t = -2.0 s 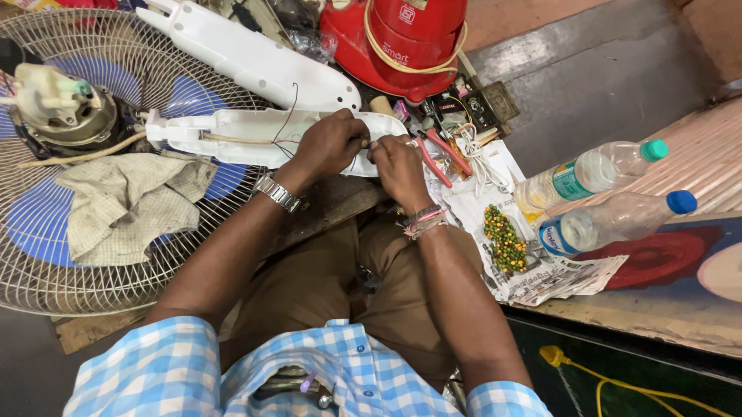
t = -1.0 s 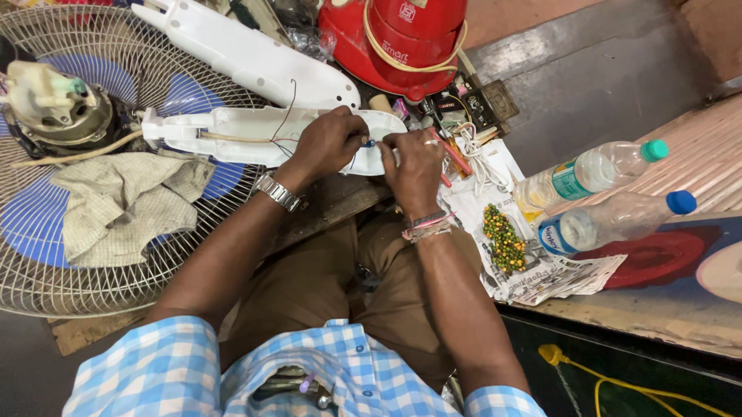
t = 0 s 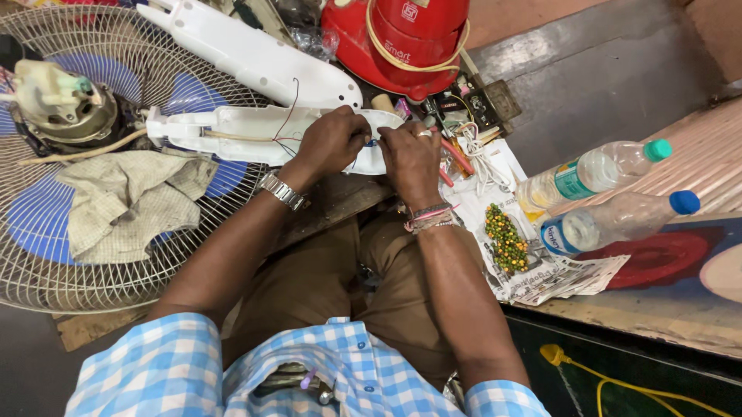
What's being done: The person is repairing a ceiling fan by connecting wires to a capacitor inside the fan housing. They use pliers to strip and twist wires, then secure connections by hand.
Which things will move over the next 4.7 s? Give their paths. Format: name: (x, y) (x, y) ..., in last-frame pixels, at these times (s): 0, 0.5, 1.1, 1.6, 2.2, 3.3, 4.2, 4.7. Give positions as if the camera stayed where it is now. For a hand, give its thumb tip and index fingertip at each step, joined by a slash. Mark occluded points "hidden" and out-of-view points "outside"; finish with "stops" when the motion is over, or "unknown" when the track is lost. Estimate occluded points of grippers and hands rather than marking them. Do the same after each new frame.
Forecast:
right hand: (380, 141)/(380, 130) (372, 144)/(375, 156) (374, 144)/(378, 136) (374, 140)/(378, 148) (381, 143)/(375, 130) (373, 144)/(376, 137) (375, 141)/(375, 131) (379, 138)/(382, 132)

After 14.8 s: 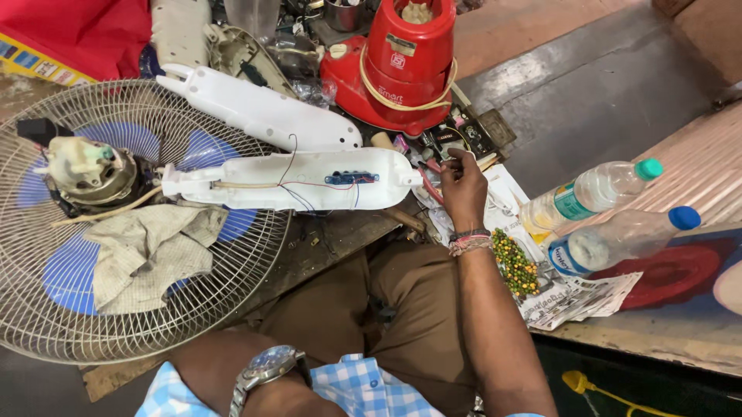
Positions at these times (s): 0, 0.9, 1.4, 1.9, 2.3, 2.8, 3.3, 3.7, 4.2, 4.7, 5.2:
thin electrical wires: (294, 191) (294, 191) (294, 188) (332, 207) (296, 215) (308, 223) (326, 213) (322, 213) (311, 212) (329, 219) (313, 218)
left hand: outside (312, 216)/(312, 203) (341, 204)/(354, 189) (335, 195)/(331, 191) (290, 217)/(287, 209) (326, 245)/(317, 242) (312, 212)/(320, 218) (321, 215)/(323, 226) (315, 220)/(315, 229) (341, 258)/(347, 231) (323, 242)/(325, 230)
right hand: (445, 167)/(451, 152) (387, 197)/(387, 179) (372, 217)/(368, 208) (369, 224)/(363, 216) (372, 219)/(367, 213) (384, 225)/(379, 219) (361, 243)/(367, 218) (357, 242)/(354, 227) (342, 253)/(341, 240) (357, 244)/(353, 231) (443, 177)/(448, 170)

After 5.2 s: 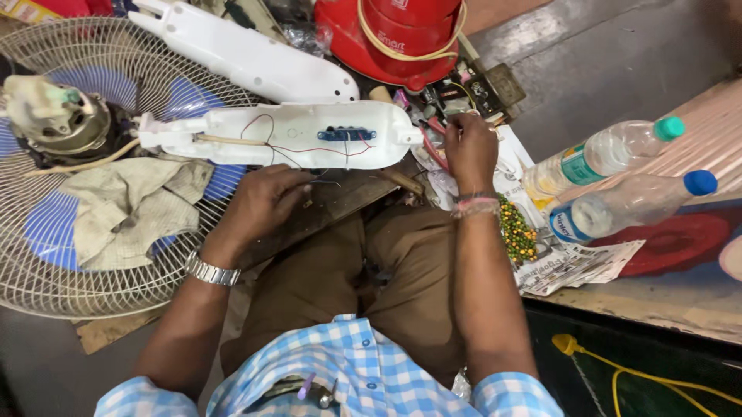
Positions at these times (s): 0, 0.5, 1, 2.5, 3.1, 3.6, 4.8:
red-handled pliers: (432, 137) (417, 149) (425, 138) (381, 159) (354, 144) (360, 152) (348, 138)
thin electrical wires: (296, 166) (319, 158) (325, 147) (356, 131) (347, 126) stops
left hand: (305, 191)/(308, 178) (298, 155)/(319, 130) (319, 147)/(328, 137) (356, 126)/(356, 115) (345, 122)/(346, 115) (344, 122)/(346, 117) (340, 119)/(342, 113)
right hand: (439, 127)/(445, 120) (414, 153)/(429, 141) (438, 144)/(446, 148) (373, 182)/(382, 162) (368, 175)/(376, 154) (370, 181)/(363, 170) (372, 176)/(371, 146)

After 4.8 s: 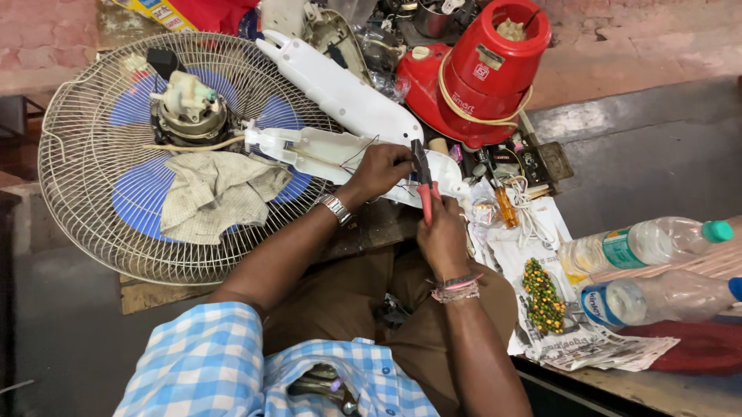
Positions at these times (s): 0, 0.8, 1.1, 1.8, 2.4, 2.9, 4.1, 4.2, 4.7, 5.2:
red-handled pliers: (425, 185) (424, 188) (428, 196) (497, 184) (475, 196) hidden hidden hidden hidden hidden
thin electrical wires: (410, 173) (409, 173) (411, 171) (408, 174) (410, 173) (397, 177) (405, 180) (402, 180) (400, 159) (410, 161)
left hand: (411, 167)/(413, 162) (410, 170)/(410, 168) (412, 169)/(415, 168) (407, 172)/(409, 170) (411, 179)/(411, 173) (402, 194)/(407, 172) (394, 179)/(395, 174) (400, 171)/(400, 165) (399, 148)/(394, 144) (408, 159)/(402, 156)
right hand: (426, 222)/(431, 196) (424, 224)/(431, 198) (429, 229)/(418, 213) (476, 219)/(478, 193) (458, 208)/(474, 207) (433, 186)/(416, 153) (433, 193)/(434, 184) (429, 195)/(431, 188) stops

